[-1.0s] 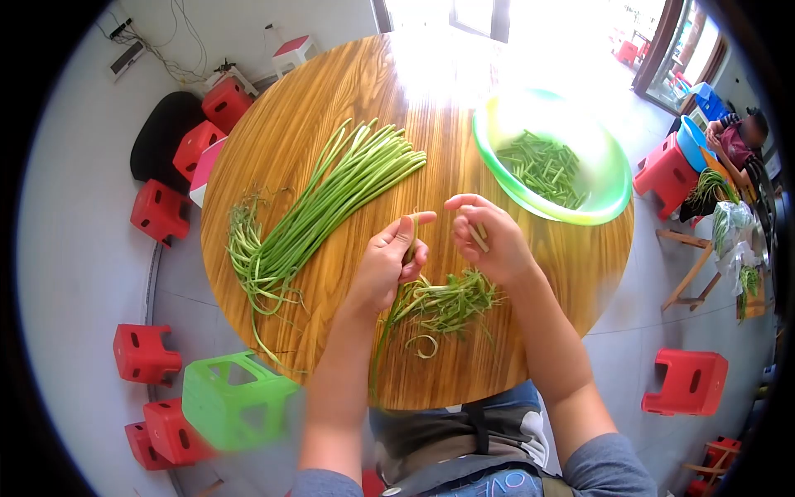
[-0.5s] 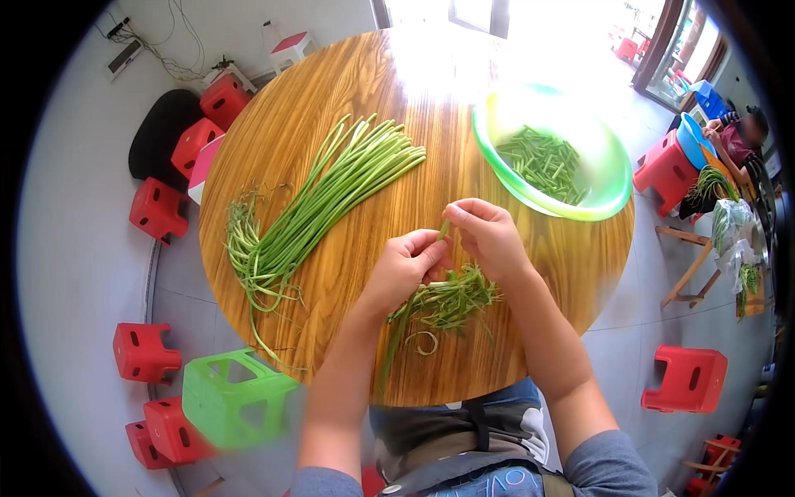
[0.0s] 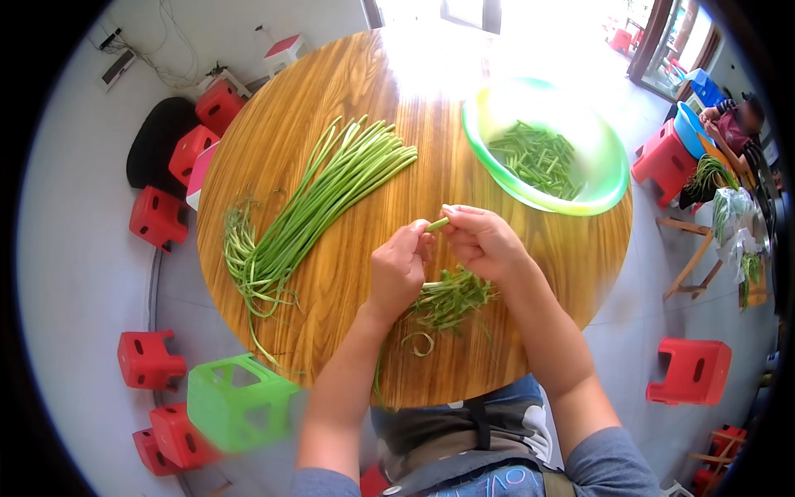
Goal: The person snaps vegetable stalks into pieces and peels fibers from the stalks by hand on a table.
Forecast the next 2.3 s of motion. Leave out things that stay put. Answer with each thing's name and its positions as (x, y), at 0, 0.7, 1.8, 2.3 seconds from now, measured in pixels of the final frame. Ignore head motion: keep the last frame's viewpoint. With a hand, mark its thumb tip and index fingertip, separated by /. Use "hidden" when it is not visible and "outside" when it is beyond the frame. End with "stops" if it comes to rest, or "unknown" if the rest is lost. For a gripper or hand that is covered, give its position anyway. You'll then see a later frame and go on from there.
long green vegetable stalk: (404, 292) (395, 298) (399, 310) (400, 295)
left hand: (416, 245)/(424, 226) (378, 213)/(399, 211) (427, 240)/(439, 257) (414, 232)/(425, 250)
right hand: (452, 207)/(450, 215) (420, 255)/(428, 258) (440, 208)/(435, 213) (421, 237)/(422, 225)

